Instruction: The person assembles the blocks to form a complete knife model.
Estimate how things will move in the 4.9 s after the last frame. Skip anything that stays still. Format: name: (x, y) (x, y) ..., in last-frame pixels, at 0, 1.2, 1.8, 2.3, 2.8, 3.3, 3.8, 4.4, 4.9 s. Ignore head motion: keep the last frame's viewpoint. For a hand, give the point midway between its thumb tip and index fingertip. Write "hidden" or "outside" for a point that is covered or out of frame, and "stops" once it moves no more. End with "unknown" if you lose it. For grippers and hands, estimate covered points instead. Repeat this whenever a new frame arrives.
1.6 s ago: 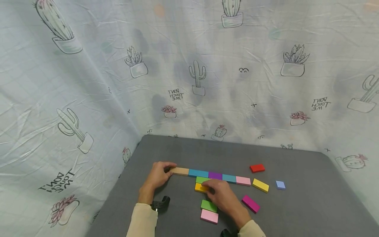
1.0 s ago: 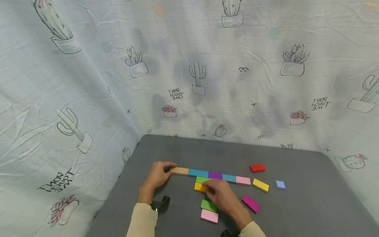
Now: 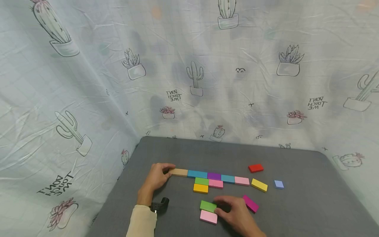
green rectangular block: (208, 207) (226, 198) (217, 192) stops
right hand: (211, 208) (229, 201) (220, 194) (218, 192) (217, 191) (219, 193) (233, 207) (225, 216) (212, 220)

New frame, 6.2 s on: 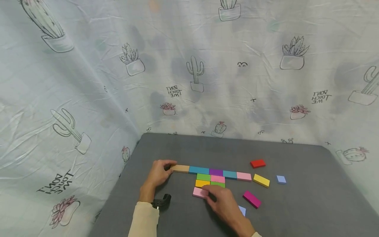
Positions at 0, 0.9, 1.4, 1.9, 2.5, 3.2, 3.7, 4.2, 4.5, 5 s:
magenta rectangular block: (252, 199) (252, 199) (252, 199) (252, 199) (252, 199) (253, 201) (253, 201) (255, 201) (253, 197) (240, 194)
left hand: (173, 169) (172, 169) (173, 169) (179, 169) (197, 190) (200, 194) stops
right hand: (201, 195) (198, 197) (200, 197) (234, 201) (255, 203) (257, 207) (255, 205) (259, 205) (257, 202) (244, 198)

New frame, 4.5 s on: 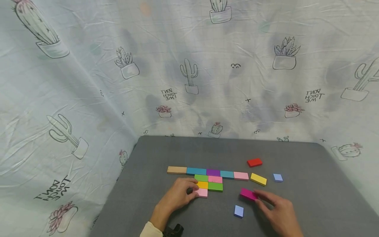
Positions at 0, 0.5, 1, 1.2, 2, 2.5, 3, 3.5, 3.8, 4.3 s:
magenta rectangular block: (249, 195) (238, 192) (221, 191) (217, 193) stops
left hand: (198, 194) (197, 195) (197, 195) (197, 195) (198, 195) (198, 194) (199, 194) (205, 193) (210, 197) (210, 197)
right hand: (254, 200) (242, 196) (225, 194) (220, 195) (217, 197) (216, 197) (215, 197) (234, 182) (251, 176) (262, 180)

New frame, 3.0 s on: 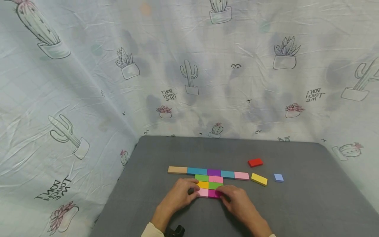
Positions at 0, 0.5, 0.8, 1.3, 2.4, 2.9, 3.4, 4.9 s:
yellow rectangular block: (259, 179) (259, 179) (259, 179) (259, 180) (258, 178) (238, 179) (231, 182) (230, 182)
left hand: (199, 195) (206, 193) (211, 197) stops
right hand: (216, 197) (234, 182) (252, 176) (263, 180) (264, 182) (242, 181) (235, 184) (232, 184)

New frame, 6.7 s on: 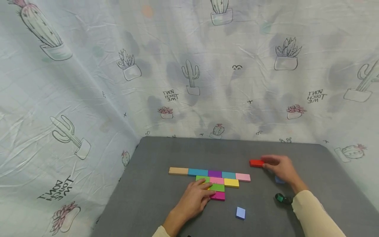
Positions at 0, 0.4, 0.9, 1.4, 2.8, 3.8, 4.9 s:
red rectangular block: (256, 163) (261, 169) (251, 184) (238, 187) (233, 188) stops
right hand: (262, 164) (267, 172) (257, 186) (243, 189) (236, 191) (234, 192) (281, 173)

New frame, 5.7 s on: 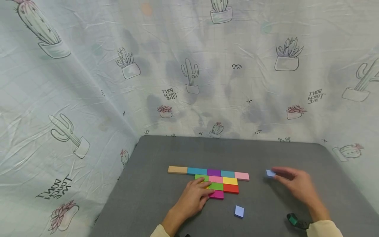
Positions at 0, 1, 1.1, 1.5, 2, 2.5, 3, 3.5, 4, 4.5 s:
small light blue square block: (271, 174) (242, 182) stops
small light blue square block: (239, 211) (239, 211) (239, 211) (239, 211) (239, 211) (239, 211) (239, 211) (239, 211) (238, 210) (232, 199)
right hand: (272, 176) (243, 184) (242, 184) (242, 184) (241, 184) (241, 184) (250, 199) (242, 215) (239, 215) (233, 202)

